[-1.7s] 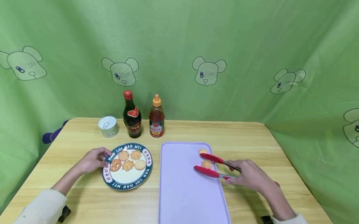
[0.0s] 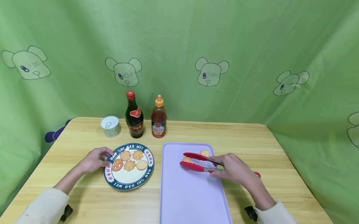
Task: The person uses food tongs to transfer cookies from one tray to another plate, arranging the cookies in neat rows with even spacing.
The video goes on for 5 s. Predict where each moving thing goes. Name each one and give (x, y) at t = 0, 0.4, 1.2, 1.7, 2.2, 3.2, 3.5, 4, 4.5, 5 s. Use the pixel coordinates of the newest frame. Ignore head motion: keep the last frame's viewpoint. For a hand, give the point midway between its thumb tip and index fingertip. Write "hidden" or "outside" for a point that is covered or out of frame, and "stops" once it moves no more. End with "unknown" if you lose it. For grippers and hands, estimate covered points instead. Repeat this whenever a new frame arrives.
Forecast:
red-tipped metal tongs: (213, 166) (200, 162) (165, 162) (152, 170) (145, 174) (169, 168) (186, 165) (208, 164) (223, 163) (229, 161)
swirl butter cookie: (187, 160) (174, 158) (140, 160) (127, 170) (121, 175) stops
right hand: (218, 166) (205, 163) (171, 162) (158, 170) (153, 174) (177, 168) (192, 165) (213, 163) (227, 162) (233, 160)

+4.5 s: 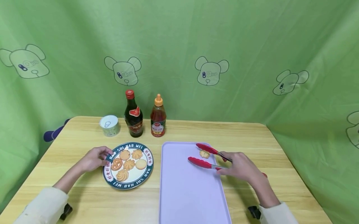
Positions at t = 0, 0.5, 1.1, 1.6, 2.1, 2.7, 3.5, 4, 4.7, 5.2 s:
red-tipped metal tongs: (222, 162) (228, 160) (230, 159) (229, 158) (214, 155) (189, 157) (165, 170) (160, 173) (178, 163) (208, 155)
pale round scalloped cookie: (205, 154) (205, 154) (205, 151) (204, 149) (189, 147) (163, 153) (140, 169) (135, 174) stops
right hand: (227, 161) (232, 159) (232, 159) (232, 156) (218, 154) (194, 158) (172, 170) (167, 173) (185, 162) (214, 153)

